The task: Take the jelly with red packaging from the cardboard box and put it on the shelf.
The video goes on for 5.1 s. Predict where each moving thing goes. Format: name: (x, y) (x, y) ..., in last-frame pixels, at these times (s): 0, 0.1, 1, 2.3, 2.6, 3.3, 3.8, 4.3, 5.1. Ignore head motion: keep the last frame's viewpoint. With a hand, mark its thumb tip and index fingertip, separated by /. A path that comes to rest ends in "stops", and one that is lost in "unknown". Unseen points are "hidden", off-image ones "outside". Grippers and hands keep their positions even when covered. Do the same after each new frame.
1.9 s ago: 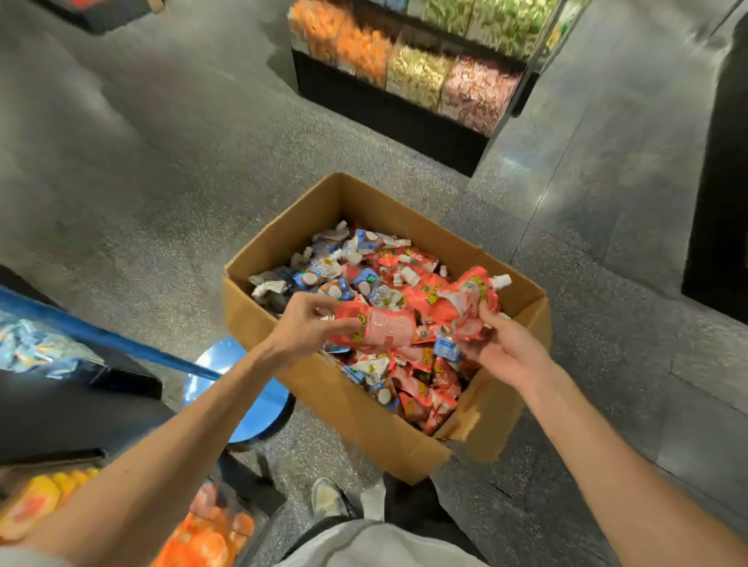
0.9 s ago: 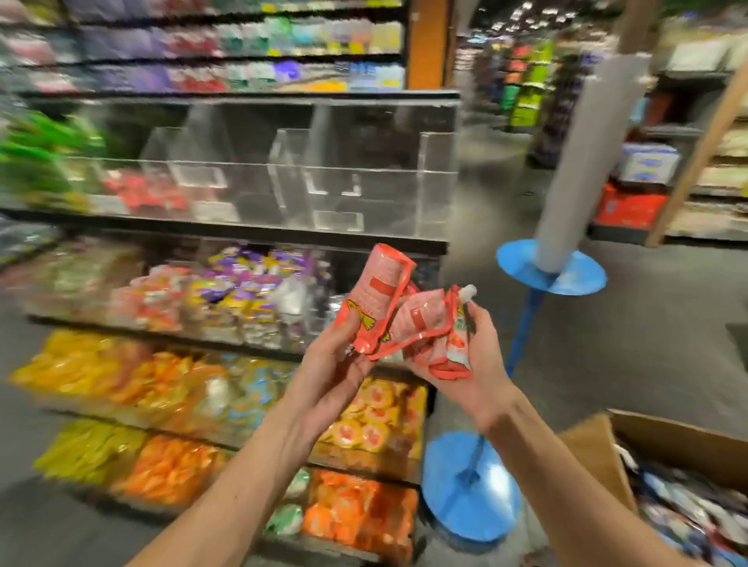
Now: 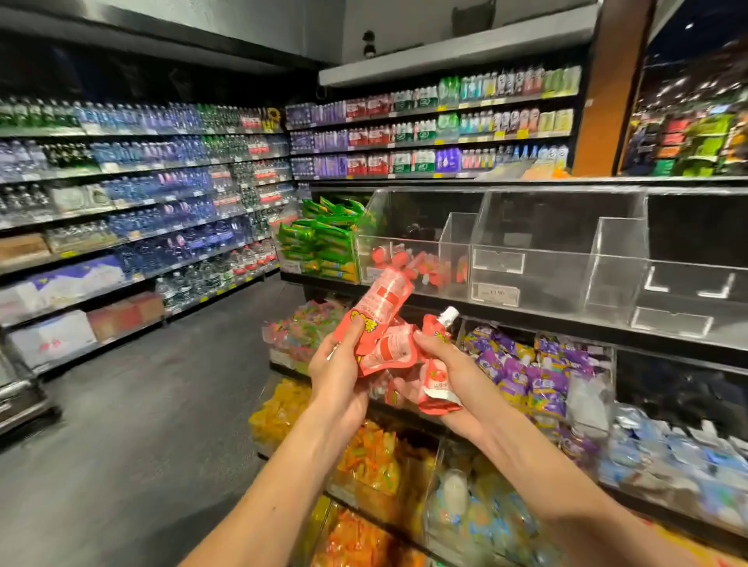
red jelly pouch: (376, 306) (372, 292) (386, 204) (420, 246) (416, 250) (415, 261) (415, 259) hidden hidden
red jelly pouch: (392, 348) (382, 329) (358, 229) (413, 187) (416, 187) (404, 193) (408, 196) (392, 203) (375, 249)
bunch of red jelly pouches: (435, 368) (423, 349) (379, 248) (442, 201) (444, 200) (433, 205) (438, 207) (422, 214) (428, 219)
left hand: (366, 320)/(364, 322) (360, 304)/(360, 305) (373, 199)/(370, 200) (428, 234)/(429, 226) (426, 235)/(433, 227) (413, 252)/(428, 256) (411, 247)/(425, 246) (408, 202)/(413, 212) (381, 265)/(379, 250)
right hand: (408, 340)/(397, 335) (395, 319)/(386, 321) (362, 211)/(353, 232) (422, 197)/(432, 199) (426, 197)/(434, 197) (414, 200)/(424, 202) (418, 202)/(430, 203) (405, 195)/(413, 211) (406, 203)/(427, 214)

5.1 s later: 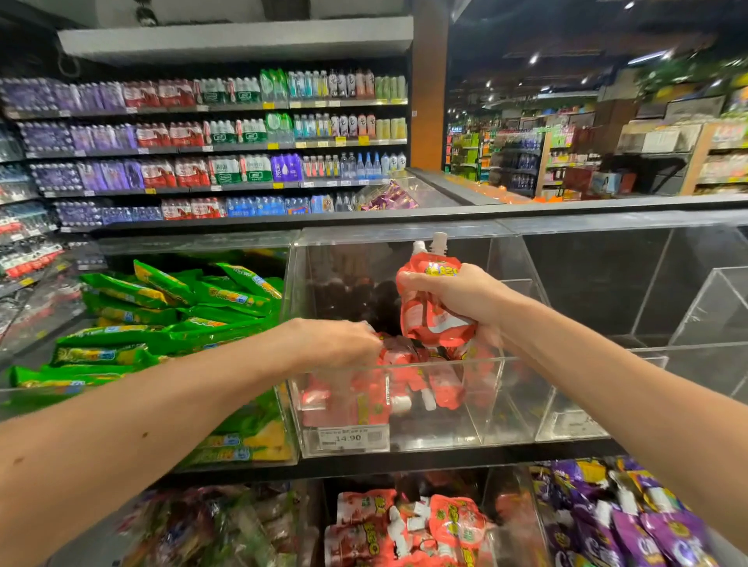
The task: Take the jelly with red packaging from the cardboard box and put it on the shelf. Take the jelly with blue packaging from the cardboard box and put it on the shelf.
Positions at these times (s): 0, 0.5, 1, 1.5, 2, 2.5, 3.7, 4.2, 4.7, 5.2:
red jelly pouch: (416, 298) (418, 306) (388, 315) (360, 400) (362, 407) (358, 403) hidden hidden hidden hidden
bunch of red jelly pouches: (439, 302) (448, 310) (433, 308) (430, 297) (434, 351) (429, 403) hidden hidden hidden hidden
left hand: (346, 410)/(338, 379) (362, 389)/(354, 381) (386, 301)/(395, 304) (362, 410)/(350, 396) (367, 385)/(346, 377) (386, 380)/(367, 389) unknown
right hand: (393, 275)/(419, 285) (396, 290)/(410, 299) (383, 285)/(393, 301) (418, 268)/(425, 272) (427, 356)/(410, 352) (417, 410)/(405, 378) outside unknown

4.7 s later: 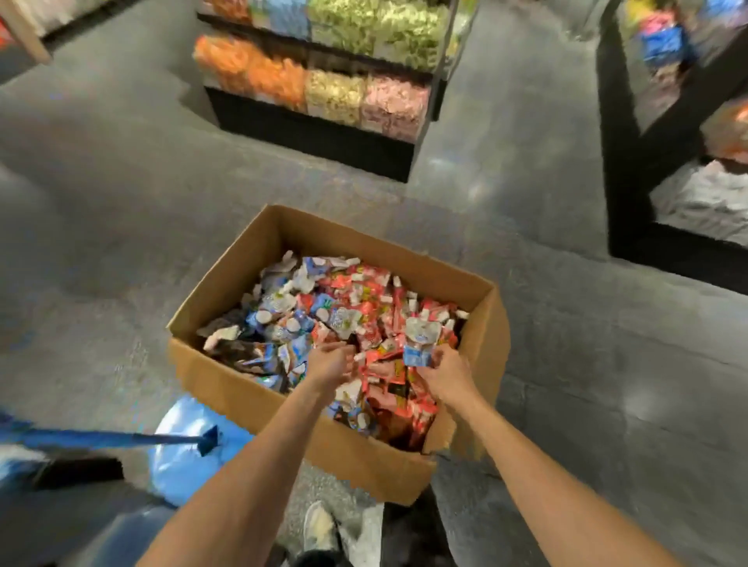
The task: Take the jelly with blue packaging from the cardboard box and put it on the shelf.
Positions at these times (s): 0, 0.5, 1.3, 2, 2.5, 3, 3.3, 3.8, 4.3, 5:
blue jelly pouch: hidden hidden (327, 364) (365, 389) (332, 370) outside hidden hidden hidden outside
bunch of blue jelly pouches: (420, 341) (413, 337) (320, 326) (379, 326) (387, 320) (239, 475) outside outside outside hidden
left hand: (350, 354)/(350, 353) (313, 361)/(295, 339) (338, 366)/(318, 369) (369, 403)/(355, 392) (338, 375)/(327, 358) outside unknown
right hand: (421, 367)/(426, 361) (399, 342)/(438, 335) (323, 334)/(329, 319) (371, 326)/(371, 323) (369, 314)/(368, 320) (174, 464)/(200, 505) unknown

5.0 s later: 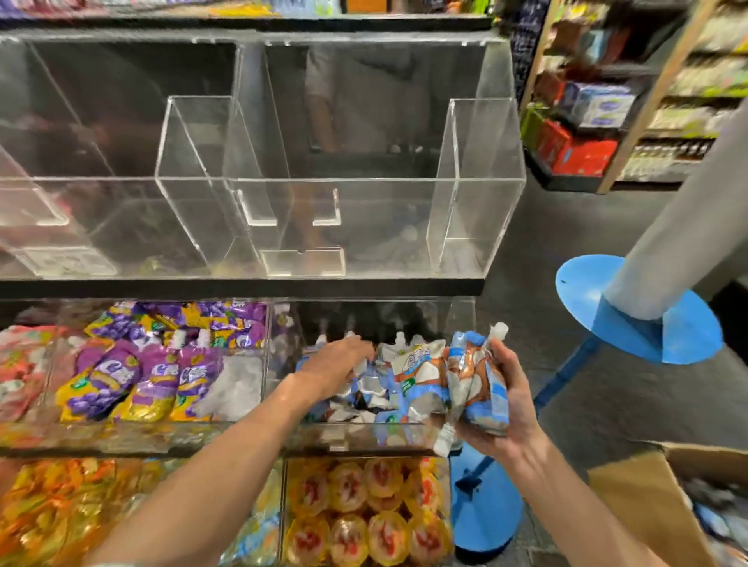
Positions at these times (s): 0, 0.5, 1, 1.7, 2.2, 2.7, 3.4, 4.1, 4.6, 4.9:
blue jelly pouch: (421, 376) (411, 372) (397, 372) (373, 370) hidden hidden hidden hidden hidden hidden
blue jelly pouch: (460, 380) (442, 374) (421, 363) (418, 366) (392, 371) (358, 350) (376, 346) (390, 368) hidden hidden
bunch of blue jelly pouches: (482, 383) (464, 374) (443, 368) (449, 365) (426, 370) (431, 351) (423, 355) (431, 354) hidden hidden
left hand: (351, 367)/(373, 352) (372, 376)/(373, 354) (401, 387)/(402, 361) (383, 354)/(383, 344) (401, 380)/(395, 348) (348, 347)/(351, 328) (374, 313)/(367, 325) (401, 342)/(406, 341) (396, 358)/(401, 362) (551, 395)/(552, 394)
right hand: (487, 346)/(436, 349) (463, 336)/(420, 342) (440, 328)/(406, 347) (440, 334)/(424, 348) (407, 339)/(401, 349) (419, 368)/(448, 353) (417, 375)/(426, 351) (409, 363)/(411, 360) (411, 365)/(412, 351) (581, 466)/(575, 462)

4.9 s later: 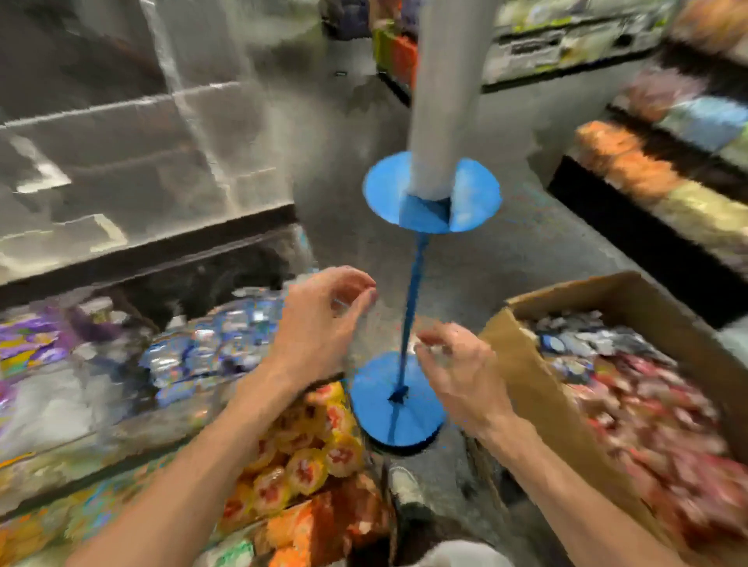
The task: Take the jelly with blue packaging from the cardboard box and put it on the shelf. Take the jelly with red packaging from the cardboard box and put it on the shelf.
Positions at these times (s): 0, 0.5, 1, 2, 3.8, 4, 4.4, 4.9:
red jelly pouch: hidden hidden hidden (621, 409) hidden (466, 426) hidden hidden
red jelly pouch: hidden hidden hidden hidden hidden (505, 412) outside hidden
red jelly pouch: hidden hidden hidden hidden hidden (546, 414) outside hidden
bunch of red jelly pouches: hidden hidden (702, 480) (714, 475) hidden (572, 440) (149, 558) outside
left hand: (371, 294)/(372, 292) (624, 428)/(622, 431) (649, 450)/(642, 437) (637, 432)/(623, 414) unknown
right hand: (419, 345)/(417, 344) (668, 482)/(661, 481) (737, 516)/(719, 462) (702, 489)/(704, 444) unknown

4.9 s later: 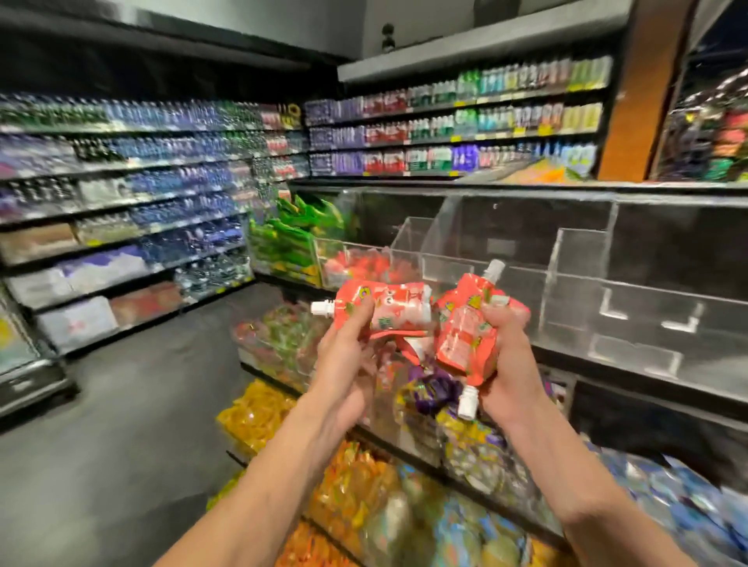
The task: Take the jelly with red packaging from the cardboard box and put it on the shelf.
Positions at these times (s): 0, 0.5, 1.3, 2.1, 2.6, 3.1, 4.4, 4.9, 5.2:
red jelly pouch: (381, 306) (315, 258) (367, 233) (385, 259) (364, 246) (364, 246) (364, 246) (364, 246) hidden
red jelly pouch: (411, 341) (360, 257) (349, 195) (362, 206) (360, 210) (377, 233) (396, 256) stops
red jelly pouch: (464, 321) (392, 256) (383, 191) (395, 202) (386, 202) (400, 194) (377, 223) (415, 247) hidden
bunch of red jelly pouches: (483, 341) (411, 274) (394, 202) (408, 213) (401, 209) (414, 202) (414, 197) (429, 206) (433, 207)
left hand: (380, 297)/(391, 306) (312, 251)/(318, 251) (386, 229)/(388, 226) (396, 259)/(410, 258) (381, 207)/(392, 209) (385, 232)/(393, 230) (379, 217)/(379, 222) (419, 242)/(416, 240) unknown
right hand: (474, 305)/(453, 303) (399, 245)/(387, 247) (389, 177)/(382, 181) (384, 189)/(400, 199) (381, 191)/(384, 195) (397, 182)/(404, 185) (394, 181)/(403, 184) (410, 187)/(421, 189) (414, 189)/(423, 192)

